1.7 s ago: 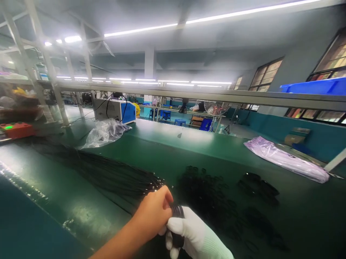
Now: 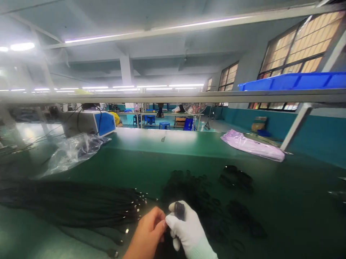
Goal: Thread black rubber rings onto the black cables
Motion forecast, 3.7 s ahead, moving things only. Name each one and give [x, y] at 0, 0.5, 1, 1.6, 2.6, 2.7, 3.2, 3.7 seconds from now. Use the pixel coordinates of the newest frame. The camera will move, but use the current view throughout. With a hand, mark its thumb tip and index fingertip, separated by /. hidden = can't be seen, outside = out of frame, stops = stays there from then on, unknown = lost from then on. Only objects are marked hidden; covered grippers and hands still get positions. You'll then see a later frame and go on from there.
black cable: [180, 213] [172, 223] [164, 233] [175, 229] [160, 228] [160, 228] [158, 224] [158, 230]

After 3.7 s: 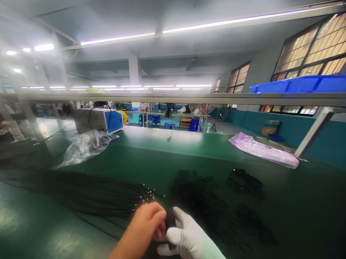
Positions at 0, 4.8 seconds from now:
left hand: [166, 216]/[166, 223] [179, 237]/[167, 236]
right hand: [168, 235]/[163, 218] [172, 255]/[166, 258]

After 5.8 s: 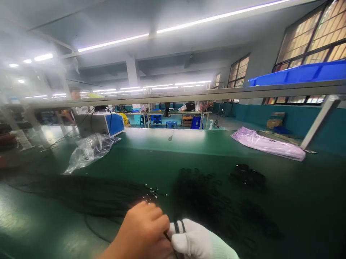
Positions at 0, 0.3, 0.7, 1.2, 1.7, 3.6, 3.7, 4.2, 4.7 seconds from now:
black cable: [178, 232] [179, 225] [179, 230] [178, 233] [180, 223] [176, 250] [176, 249] [175, 242] [174, 236]
left hand: [177, 240]/[164, 239] [162, 215]/[165, 222] [169, 240]/[164, 243] [156, 221]/[162, 227] unknown
right hand: [173, 240]/[166, 243] [182, 234]/[166, 232] [171, 224]/[164, 225] [177, 227]/[165, 225] [173, 213]/[168, 206] unknown

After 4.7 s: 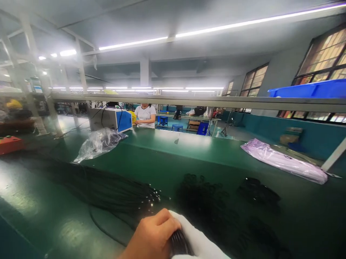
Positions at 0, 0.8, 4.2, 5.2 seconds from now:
black cable: [179, 243] [175, 244] [192, 230] [179, 229]
left hand: [166, 235]/[181, 237] [172, 228]/[171, 225] unknown
right hand: [177, 256]/[171, 224] [167, 248]/[161, 251] [178, 242]/[176, 220] [180, 214]/[167, 221]

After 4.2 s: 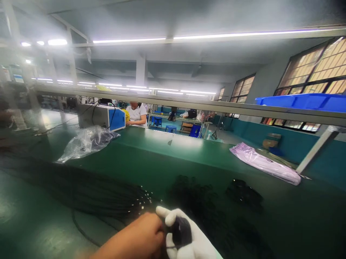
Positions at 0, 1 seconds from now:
black cable: [182, 232] [169, 232]
right hand: [167, 246]/[167, 223] [171, 217]/[157, 224]

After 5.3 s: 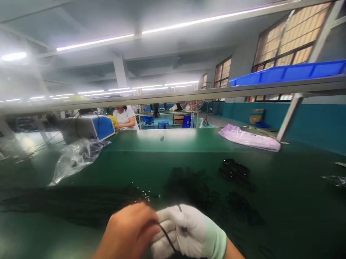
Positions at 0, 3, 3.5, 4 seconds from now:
black cable: [169, 237] [164, 233] [164, 228] [157, 245]
left hand: [156, 222]/[156, 226] [145, 241]/[151, 246] [154, 239]/[150, 252] [147, 226]/[154, 228]
right hand: [174, 214]/[157, 220] [163, 229]/[149, 226] [156, 224]/[151, 218] [150, 257]/[148, 255]

